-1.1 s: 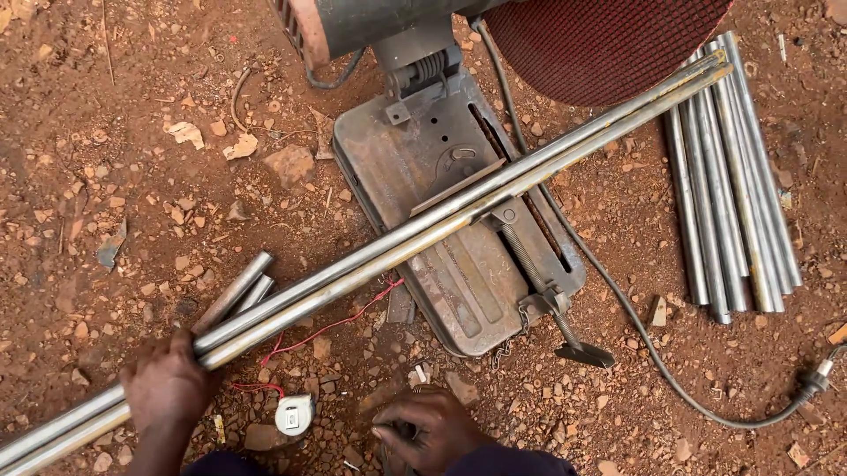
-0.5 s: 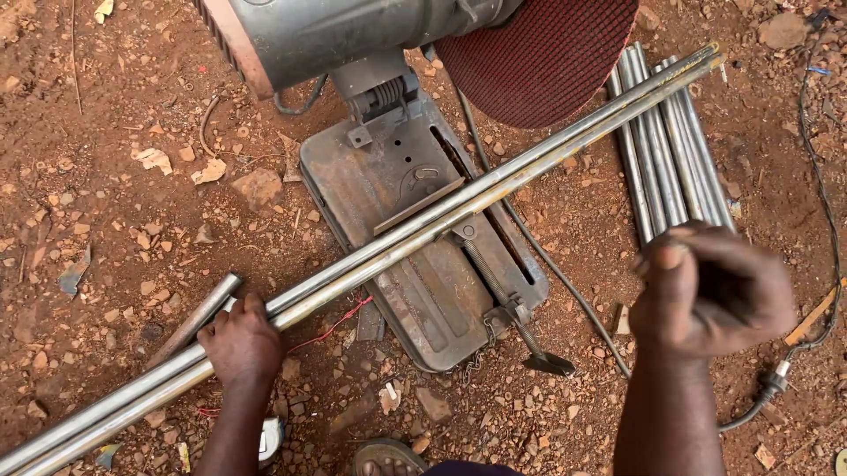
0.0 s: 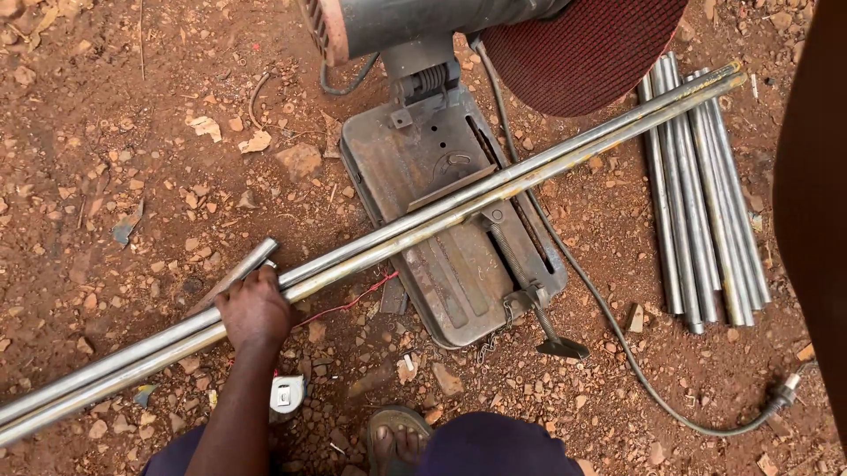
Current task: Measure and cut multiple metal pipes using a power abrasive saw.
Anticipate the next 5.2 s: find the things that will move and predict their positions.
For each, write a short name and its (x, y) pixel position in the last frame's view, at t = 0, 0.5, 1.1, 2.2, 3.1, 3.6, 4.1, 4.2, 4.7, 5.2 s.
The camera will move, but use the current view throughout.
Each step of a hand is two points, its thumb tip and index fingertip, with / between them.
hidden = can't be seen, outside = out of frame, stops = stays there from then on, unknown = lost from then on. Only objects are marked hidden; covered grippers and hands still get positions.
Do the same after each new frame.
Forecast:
abrasive chop saw head with handle: (496, 24) (509, 90) (521, 152) (530, 161) (531, 159) (528, 167) (526, 169) stops
left hand: (269, 295)/(267, 288) (286, 302)/(266, 290) (291, 306)/(254, 294) (284, 309)/(257, 294) (278, 305)/(255, 288) (284, 310)/(256, 296) (297, 319)/(255, 295) stops

